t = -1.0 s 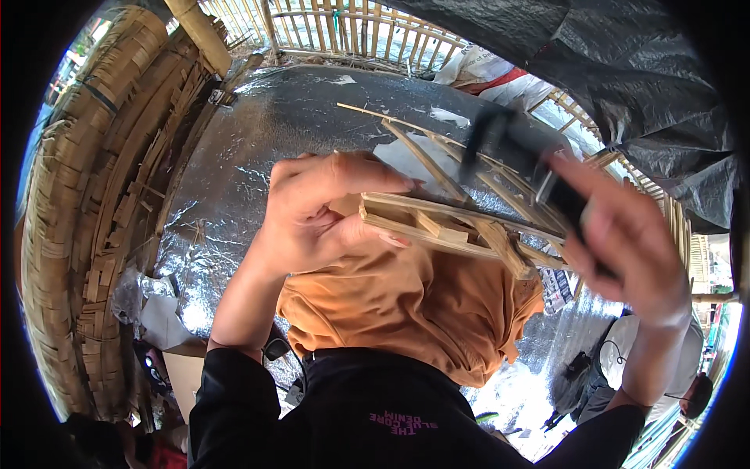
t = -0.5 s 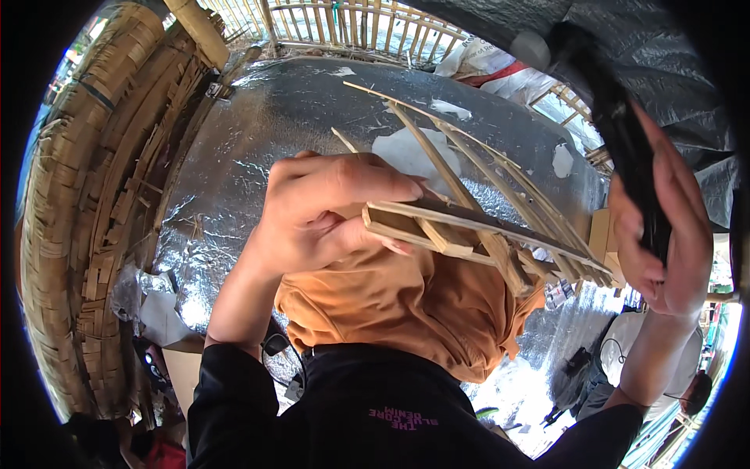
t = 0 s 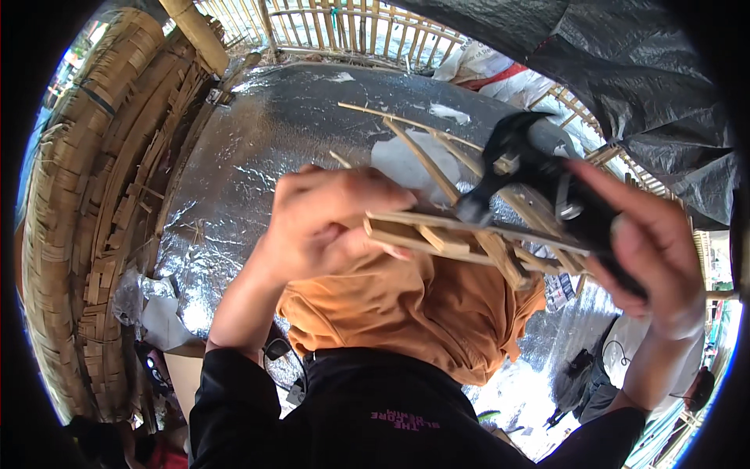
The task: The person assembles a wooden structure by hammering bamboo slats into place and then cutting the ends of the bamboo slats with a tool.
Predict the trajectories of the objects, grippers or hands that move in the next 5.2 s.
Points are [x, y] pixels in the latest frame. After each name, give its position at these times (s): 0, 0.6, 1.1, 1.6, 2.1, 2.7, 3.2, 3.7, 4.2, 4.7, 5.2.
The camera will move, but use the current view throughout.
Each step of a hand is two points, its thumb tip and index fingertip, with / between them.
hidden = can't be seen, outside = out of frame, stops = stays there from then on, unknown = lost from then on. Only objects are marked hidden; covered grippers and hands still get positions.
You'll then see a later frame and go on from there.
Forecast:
bamboo slat frame: [480, 229] [478, 180] [485, 188] [487, 190] [486, 185] [490, 180] [501, 182] [503, 209] [506, 196] [509, 194] [507, 219]
black multi-tool hammer: [560, 193] [609, 113] [551, 112] [529, 115] [522, 107] [530, 105] [646, 114] [556, 160] [613, 106] [636, 111] [563, 175]
left hand: [406, 239]/[409, 181] [407, 199]/[399, 142] [426, 203]/[425, 139] [438, 207]/[428, 153] [439, 213]/[431, 139] [436, 200]/[432, 129] [433, 200]/[421, 138] [439, 214]/[429, 152] [440, 211]/[428, 149] [447, 223]/[442, 166] [439, 215]/[437, 162]
right hand: [627, 207]/[581, 149] [547, 242]/[570, 153] [523, 238]/[539, 161] [525, 227]/[543, 176] [520, 225]/[535, 169] [521, 231]/[536, 165] [682, 129]/[643, 69] [624, 145]/[578, 109] [634, 116]/[592, 91] [645, 119]/[606, 92] [624, 152]/[573, 125]

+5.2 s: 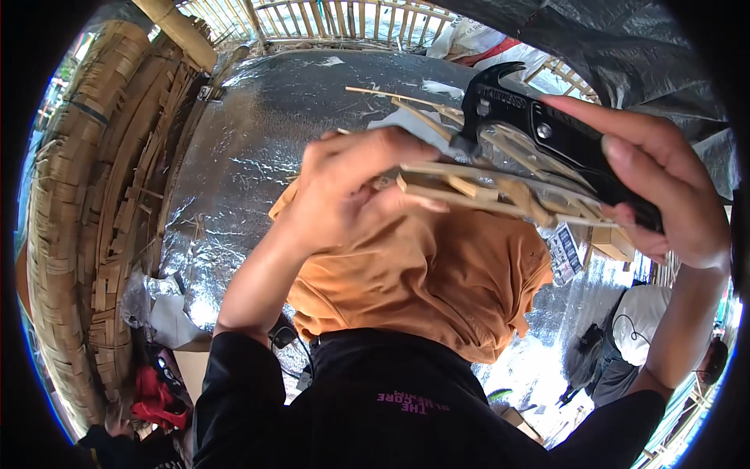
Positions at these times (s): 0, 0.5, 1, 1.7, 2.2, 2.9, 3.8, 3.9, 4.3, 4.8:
bamboo slat frame: [498, 185] [498, 167] [494, 164] [482, 167] [482, 167] [496, 170] [492, 164] [492, 164] [488, 164] [482, 157]
black multi-tool hammer: [553, 135] [615, 92] [557, 85] [486, 91] [487, 89] [500, 101] [480, 83] [480, 82] [476, 82] [504, 103]
left hand: [426, 186]/[419, 132] [433, 186]/[424, 129] [437, 187]/[429, 127] [446, 184]/[438, 130] [449, 180]/[432, 138] [453, 182]/[441, 130] [467, 179]/[457, 128] [466, 178]/[458, 130] [473, 180]/[461, 143] [453, 163]/[447, 126]
right hand: [615, 105]/[560, 84] [654, 105]/[610, 63] [519, 232]/[535, 130] [494, 198]/[508, 147] [497, 190]/[509, 145] [513, 221]/[525, 151] [509, 183]/[517, 139] [509, 183]/[516, 140] [499, 184]/[515, 147] [486, 185]/[514, 155]

